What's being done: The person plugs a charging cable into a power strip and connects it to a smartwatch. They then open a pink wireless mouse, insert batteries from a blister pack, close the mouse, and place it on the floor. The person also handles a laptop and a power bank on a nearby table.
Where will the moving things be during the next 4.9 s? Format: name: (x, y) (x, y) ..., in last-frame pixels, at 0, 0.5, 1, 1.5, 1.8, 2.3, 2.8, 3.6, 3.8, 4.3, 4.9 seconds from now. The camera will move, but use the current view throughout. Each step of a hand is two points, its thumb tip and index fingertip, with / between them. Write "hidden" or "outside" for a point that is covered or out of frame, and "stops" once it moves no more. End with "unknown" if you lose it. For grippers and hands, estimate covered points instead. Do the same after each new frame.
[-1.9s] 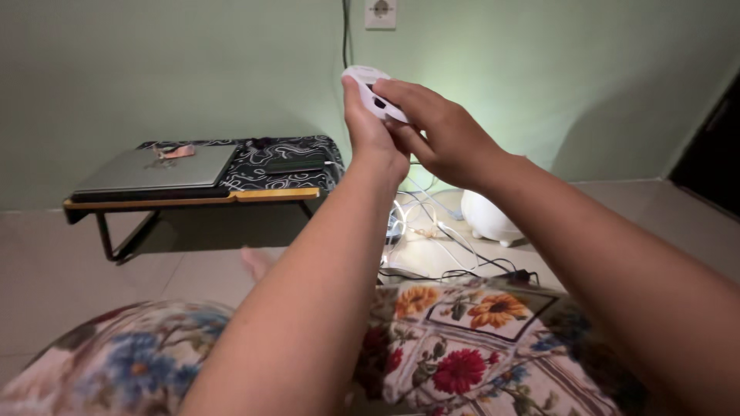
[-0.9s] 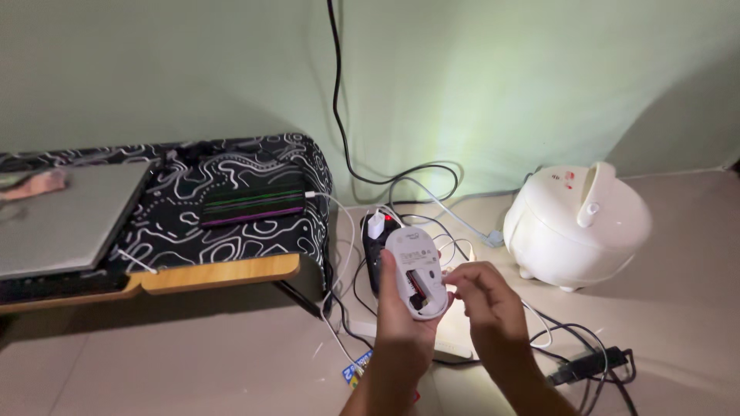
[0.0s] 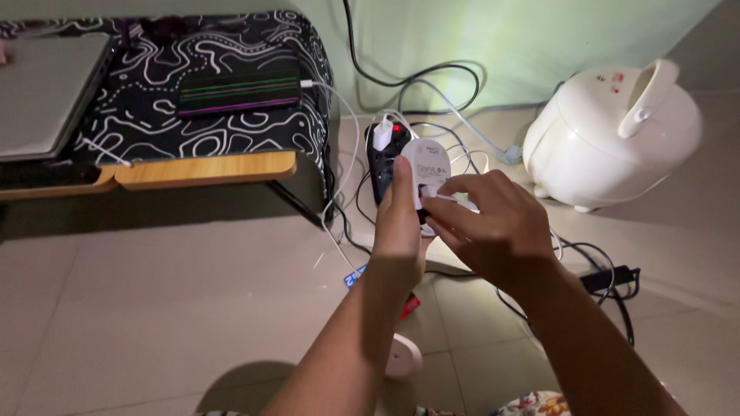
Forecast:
white wireless mouse: (428, 183) (436, 205) (435, 208) (419, 210) (423, 211) (419, 215) (411, 221) (430, 260) (433, 268) (410, 260) (422, 296)
white mouse battery cover: (460, 201) (464, 214) (461, 225) (453, 228) (464, 215) (467, 218) (447, 231) (451, 264) (451, 268) (452, 277) (450, 307)
red and black AA battery: hidden hidden hidden (419, 220) (427, 229) (433, 223) (423, 245) (454, 298) (445, 308) stops
left hand: (394, 164)/(430, 163) (408, 178)/(448, 192) (409, 186)/(443, 200) (392, 186)/(430, 199) (395, 184)/(431, 193) (396, 191)/(426, 196) (386, 205)/(415, 207) (450, 271)/(414, 240) (448, 269)/(420, 248) (389, 239)/(404, 246) (428, 287)/(404, 277)
right hand: (437, 223)/(429, 204) (449, 227)/(440, 212) (439, 244)/(443, 234) (439, 248)/(430, 231) (430, 256)/(431, 214) (440, 233)/(433, 210) (420, 268)/(419, 232) (455, 302)/(465, 300) (450, 310)/(460, 309) (451, 279)/(440, 265) (450, 297)/(439, 287)

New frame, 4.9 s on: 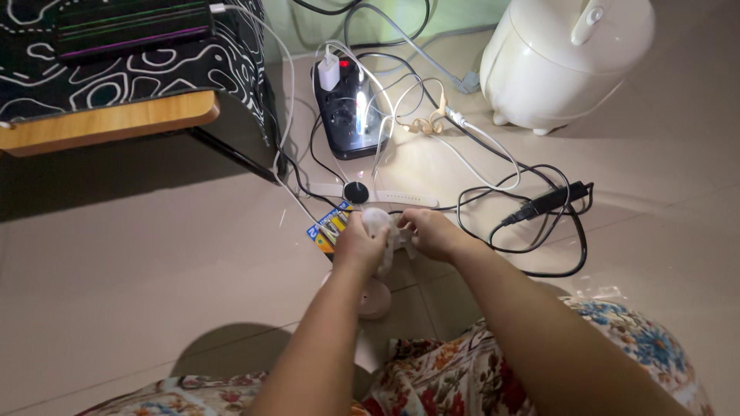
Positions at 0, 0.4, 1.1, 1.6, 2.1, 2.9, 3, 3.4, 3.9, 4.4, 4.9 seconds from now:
white wireless mouse: (379, 235) (370, 322) stops
pink wireless mouse: (372, 298) (372, 298) (371, 309) (332, 267) (336, 251) (328, 263) (336, 261) (354, 283) (331, 267) (334, 291) (331, 280)
white mouse battery cover: (404, 240) (408, 264) (408, 264) (408, 264) (408, 264) (408, 264) (408, 264) (408, 264) (408, 264) (408, 264) hidden
pink mouse battery cover: hidden hidden hidden hidden hidden hidden (348, 255) (366, 257) hidden hidden hidden
left hand: (388, 227)/(365, 220) (382, 247)/(354, 227) (369, 301)/(341, 265) (327, 238)/(329, 247) (323, 205)/(343, 214) (308, 201)/(311, 214) (313, 203)/(303, 214) (346, 219)/(336, 225) (310, 212)/(338, 223) (343, 228)/(367, 255) (323, 219)/(349, 237)
right hand: (412, 236)/(401, 226) (413, 238)/(403, 224) (375, 290)/(374, 285) (367, 308)/(342, 261) (342, 292)/(347, 244) (347, 265)/(341, 247) (357, 253)/(349, 240) (371, 264)/(364, 251) (348, 283)/(342, 276) (340, 308)/(345, 299) (359, 269)/(352, 259)

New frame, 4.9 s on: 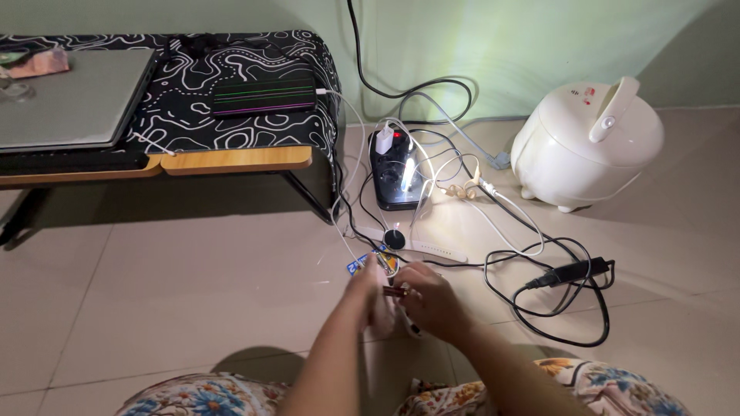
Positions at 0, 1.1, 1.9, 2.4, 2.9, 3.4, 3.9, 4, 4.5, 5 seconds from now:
pink wireless mouse: (380, 303) (327, 324) stops
alkaline battery blister pack: (377, 263) (388, 260) (399, 265) (429, 253) (420, 244) (437, 240) (443, 238) (443, 238) (431, 238) (394, 253)
black and gold alkaline battery: hidden hidden hidden hidden hidden (440, 257) (446, 261) (444, 262) (428, 261) (428, 267)
left hand: (369, 256)/(387, 276) (392, 300)/(390, 256) (380, 239)/(393, 270) (422, 243)/(398, 262) (399, 230)/(417, 259) (422, 237)/(421, 244) (424, 241)/(427, 236) (421, 242)/(423, 233) (405, 236)/(412, 236) (382, 236)/(380, 239)
right hand: (404, 296)/(399, 287) (401, 298)/(399, 285) (403, 278)/(406, 262) (421, 271)/(416, 261) (430, 253)/(411, 252) (451, 244)/(427, 242) (458, 249)/(430, 242) (454, 252)/(428, 245) (419, 258)/(414, 255) (417, 265)/(408, 271)

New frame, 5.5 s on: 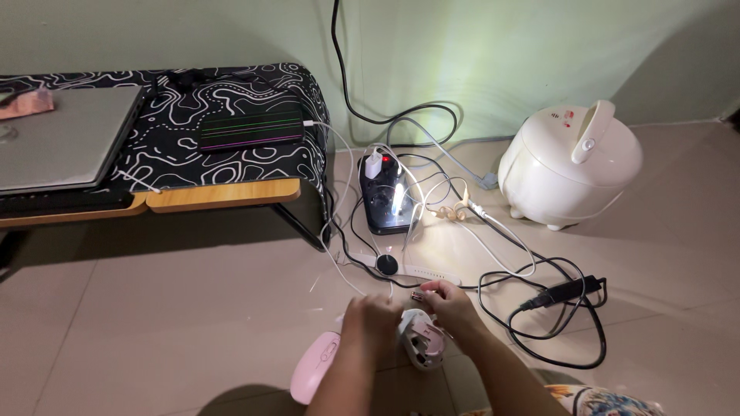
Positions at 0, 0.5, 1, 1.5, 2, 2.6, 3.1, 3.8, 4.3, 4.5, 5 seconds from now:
pink wireless mouse: (314, 366) (326, 338) (338, 310) (381, 287) (390, 293) (383, 296) (377, 298) (371, 290) (377, 290) (389, 296) (364, 287)
alkaline battery blister pack: (360, 297) (341, 307) stops
black and gold alkaline battery: (421, 297) (413, 300) (405, 303) (412, 287) (402, 285) (394, 303) (404, 286) (388, 297) (386, 298) (396, 305) (388, 305)
left hand: (390, 320)/(393, 318) (349, 361)/(320, 316) (332, 313)/(310, 316) (357, 267)/(382, 270) (375, 273)/(409, 271) (374, 279)/(412, 284) (373, 275)/(407, 282) (366, 274)/(400, 275) (371, 274)/(405, 273) (381, 281)/(413, 279) (377, 276)/(381, 287)
right hand: (426, 293)/(420, 293) (406, 335)/(412, 312) (411, 308)/(400, 302) (415, 281)/(411, 273) (403, 282)/(406, 271) (394, 299)/(395, 287) (412, 276)/(417, 270) (384, 305)/(386, 296) (389, 309)/(400, 266) (394, 307)/(413, 257) (433, 298)/(430, 288)

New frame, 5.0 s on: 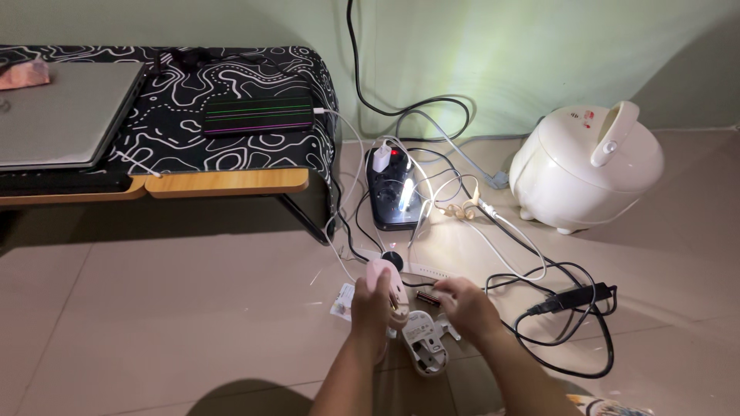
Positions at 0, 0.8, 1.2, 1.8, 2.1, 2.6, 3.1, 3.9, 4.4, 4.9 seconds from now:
white wireless mouse: (424, 343) (424, 343) (424, 343) (424, 343) (424, 343) (424, 343) (424, 343) (424, 343) (424, 343) (460, 354)
pink wireless mouse: (387, 291) (394, 320) (432, 329) (432, 329) (432, 329) (432, 329) (432, 329) (432, 329) (432, 329) hidden
alkaline battery blister pack: (346, 303) (346, 303) (362, 323) (381, 290) (379, 278) (420, 286) (428, 279) (437, 274) (451, 282) (433, 292)
black and gold alkaline battery: (393, 302) (394, 318) (395, 326) hidden hidden hidden hidden hidden hidden hidden
left hand: (383, 271)/(386, 282) (391, 308)/(376, 291) (366, 297)/(352, 283) (379, 280)/(366, 271) (380, 268)/(360, 259) (402, 258)/(391, 264) (407, 263)/(405, 263) (412, 264)/(408, 264) (421, 310)/(405, 315) (439, 375)/(427, 334)
right hand: (439, 296)/(436, 285) (420, 314)/(437, 298) (417, 299)/(431, 296) (384, 321)/(376, 296) (381, 316)/(384, 294) (435, 280)/(411, 280) (440, 270)/(418, 267) (446, 283)/(428, 268) (459, 268)/(454, 272) (447, 282)/(444, 294)

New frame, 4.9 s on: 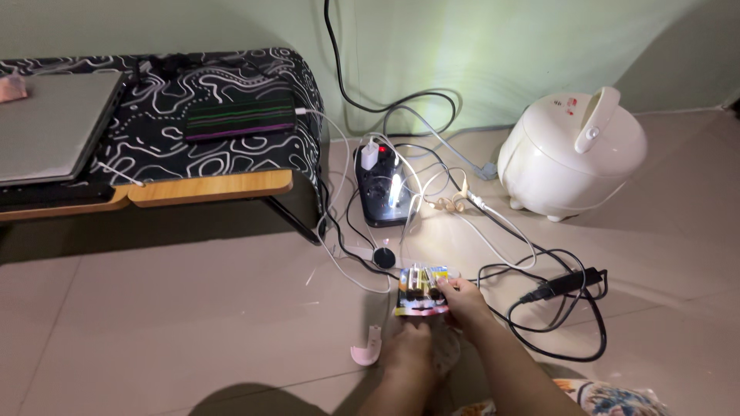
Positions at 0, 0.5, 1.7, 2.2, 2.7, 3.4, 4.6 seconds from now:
white wireless mouse: (444, 350) (427, 340) (396, 292) (387, 290) (383, 289) (388, 294) (365, 282)
alkaline battery blister pack: (424, 290) (425, 294) (418, 308) stops
white mouse battery cover: (450, 328) (450, 328) (450, 328) (450, 328) (450, 328) (450, 328) (471, 271)
black and gold alkaline battery: hidden hidden (418, 268) (401, 288) (383, 295) (387, 296) (372, 284)
left hand: (436, 372)/(423, 333) (431, 348)/(420, 320) (382, 269)/(405, 262) (367, 271)/(392, 265) (369, 272)/(383, 270) (371, 276)/(386, 270) (353, 270)/(370, 259)
right hand: (441, 280)/(439, 292) (453, 290)/(446, 283) (417, 266)/(425, 252) (402, 282)/(403, 280) (392, 307)/(388, 291) (427, 271)/(436, 251) (463, 266)/(471, 261)

